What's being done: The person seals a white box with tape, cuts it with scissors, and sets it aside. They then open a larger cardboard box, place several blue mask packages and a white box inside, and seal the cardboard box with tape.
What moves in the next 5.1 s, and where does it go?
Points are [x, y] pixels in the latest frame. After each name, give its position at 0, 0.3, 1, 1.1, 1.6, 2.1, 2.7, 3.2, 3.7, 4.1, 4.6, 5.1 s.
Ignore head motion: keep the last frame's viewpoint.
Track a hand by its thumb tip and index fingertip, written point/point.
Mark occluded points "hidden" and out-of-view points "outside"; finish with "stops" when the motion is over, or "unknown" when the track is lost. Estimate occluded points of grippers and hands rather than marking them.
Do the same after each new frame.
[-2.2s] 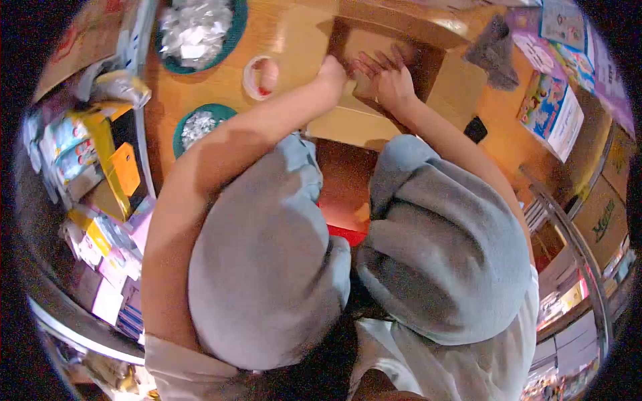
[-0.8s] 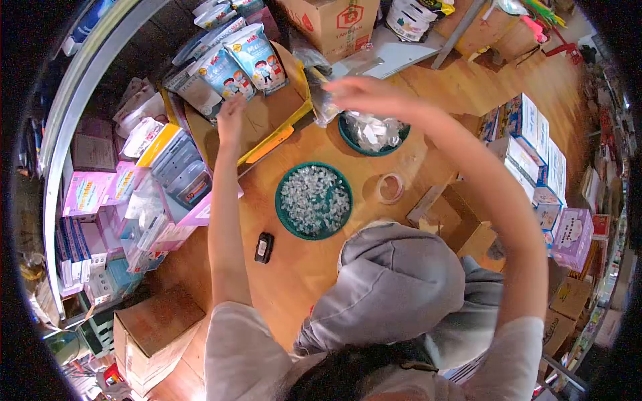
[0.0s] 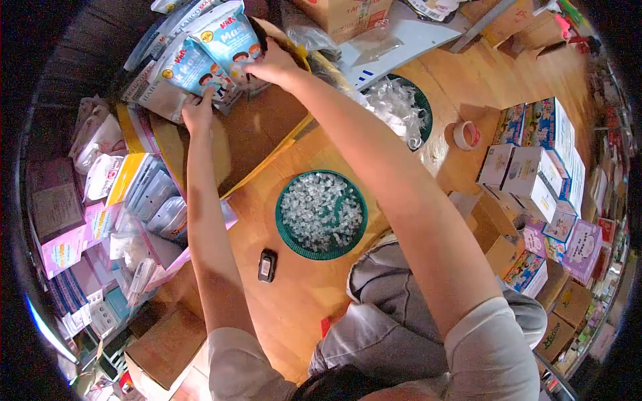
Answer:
white cardboard mask box with brown interior: [488, 231] [488, 231] [488, 231] [488, 231] [488, 231] [488, 231] [488, 231] [488, 231] [488, 231] [488, 231] [485, 242] [481, 242]
blue kids mask package: [231, 45] [239, 76] [539, 155] [563, 180] [549, 232] [502, 229] [493, 231] [482, 227] [475, 225] [469, 223] stops
blue kids mask package: [193, 70] [190, 74] [220, 68] [358, 57] [454, 155] [454, 179] [448, 179] stops
left hand: [211, 84]/[204, 89] [216, 88]/[207, 92] [239, 112]/[216, 94] [363, 112]/[351, 93] [456, 162]/[445, 148] [475, 169]/[468, 161] [480, 227]/[492, 219] [458, 235]/[466, 223] [457, 235]/[464, 224] [453, 238]/[457, 227] [456, 248]/[442, 245] [454, 250]/[442, 245]
right hand: [237, 72]/[264, 45] [240, 87]/[259, 73] [560, 153]/[548, 132] [583, 185]/[576, 167] [552, 239]/[552, 227] [506, 236]/[506, 227] [484, 229]/[487, 227] [482, 224]/[483, 219] [470, 246]/[475, 235] [460, 245]/[467, 235] [457, 226]/[455, 211] [459, 220]/[454, 205]

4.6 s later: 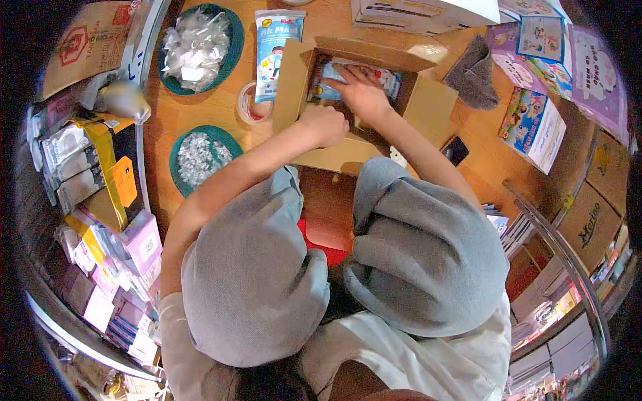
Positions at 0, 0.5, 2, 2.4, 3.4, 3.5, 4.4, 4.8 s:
white cardboard mask box with brown interior: [359, 102] [356, 105] [357, 105] [356, 106] [351, 109] [351, 109] [359, 123] [353, 110]
blue kids mask package: [275, 54] [275, 54] [275, 54] [275, 54] [275, 54] [275, 53] [371, 105] [361, 107]
left hand: [347, 125]/[328, 129] [342, 129]/[325, 130] [345, 130]/[328, 135] [344, 132]/[327, 135] [259, 36]/[245, 30] [275, 46]/[252, 42] [356, 101]/[368, 75] [352, 99]/[371, 87]
right hand: [345, 93]/[325, 79] [344, 85]/[322, 71] [331, 104]/[323, 85] [328, 110]/[323, 84] [350, 101]/[343, 88] [361, 93]/[355, 84] [460, 84]/[454, 72] [437, 99]/[447, 87]

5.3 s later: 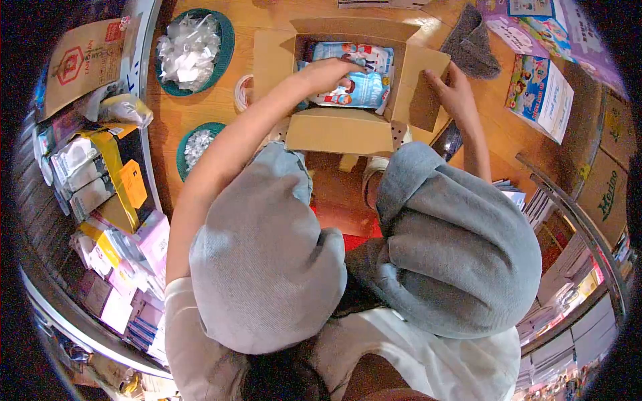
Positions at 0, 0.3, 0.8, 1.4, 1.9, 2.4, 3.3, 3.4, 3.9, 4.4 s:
left hand: [348, 84]/[364, 73] [343, 87]/[364, 71] [355, 103]/[359, 85] [358, 99]/[358, 92] [299, 36]/[297, 3] [333, 114]/[341, 71] [282, 73]/[279, 54] [297, 83]/[297, 61] [316, 150]/[332, 90] [324, 88]/[323, 68]
right hand: [426, 71]/[432, 59] [426, 71]/[432, 64] [426, 70]/[434, 64] [426, 71]/[433, 65] [431, 75]/[437, 65] [435, 75]/[438, 69] [389, 93]/[379, 81] [388, 96]/[378, 83] [391, 106]/[375, 87] [426, 48]/[422, 30]

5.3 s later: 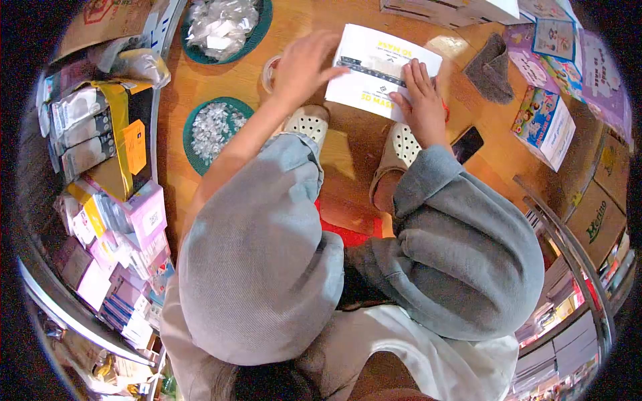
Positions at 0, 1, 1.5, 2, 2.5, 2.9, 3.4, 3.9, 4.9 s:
white cardboard mask box with brown interior: [381, 73] [380, 73] [381, 73] [382, 74] [375, 81] [375, 81] [375, 81] [375, 81] [357, 77]
roll of clear packing tape: [272, 74] [272, 74] [283, 74] [277, 63] [372, 60] [389, 66] [383, 69] [385, 46] [309, 44]
left hand: [347, 71]/[336, 39] [280, 105]/[271, 101] [280, 98]/[273, 100] [258, 65]/[252, 67] [335, 49]/[330, 50] [320, 36]/[318, 45] [302, 24]/[303, 34] [282, 35]/[284, 45] [329, 75]/[334, 65]
right hand: [392, 94]/[406, 65] [392, 95]/[405, 65] [392, 94]/[405, 65] [396, 96]/[400, 69] [383, 99]/[403, 24] [416, 101]/[435, 58] [433, 103]/[433, 44] [433, 83]/[433, 26] [328, 50]/[309, 22]

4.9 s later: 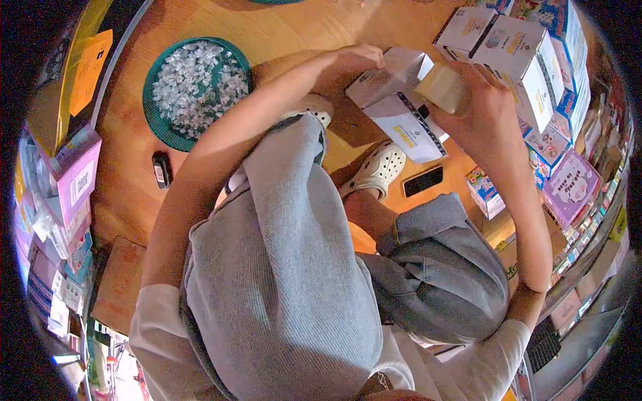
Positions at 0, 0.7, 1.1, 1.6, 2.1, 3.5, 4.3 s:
white cardboard mask box with brown interior: [399, 102] [398, 103] [402, 104] [399, 105] [394, 104] [400, 111] [420, 114]
roll of clear packing tape: [443, 88] [442, 86] [442, 86] [441, 89] [439, 90] [431, 107] [427, 112]
left hand: [368, 81]/[378, 74] [385, 73]/[385, 77] [386, 70]/[373, 70] [390, 74]/[381, 61] [396, 80]/[408, 42] [386, 100]/[417, 70] [401, 140]/[423, 94]
right hand: [445, 100]/[450, 63] [436, 98]/[444, 61] [436, 96]/[442, 60] [436, 99]/[446, 64] [435, 101]/[445, 65] [423, 119]/[433, 95] [416, 124]/[431, 93]

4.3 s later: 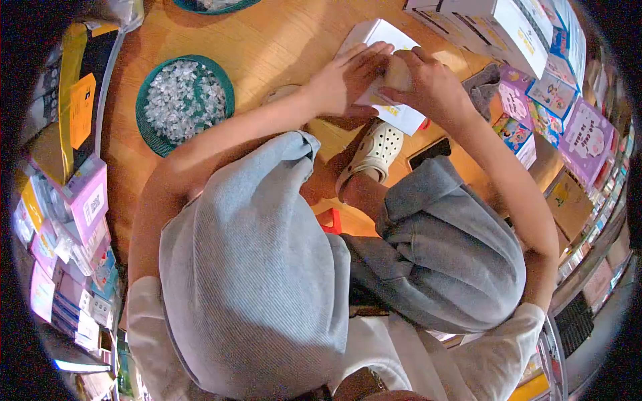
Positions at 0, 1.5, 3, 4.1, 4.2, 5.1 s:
white cardboard mask box with brown interior: [383, 76] [413, 90] [423, 91] [420, 93] [420, 93] [427, 96]
roll of clear packing tape: [399, 75] [456, 115] [443, 112] [437, 117] [439, 118] [444, 126]
left hand: [379, 111]/[390, 58] [369, 112]/[394, 58] [415, 120]/[443, 108] [411, 111]/[438, 97] [409, 111]/[439, 97] unknown
right hand: [387, 89]/[396, 54] [453, 114]/[463, 112] [440, 108]/[448, 107] [435, 109]/[438, 112] [440, 111]/[439, 112] [447, 116]/[446, 114]

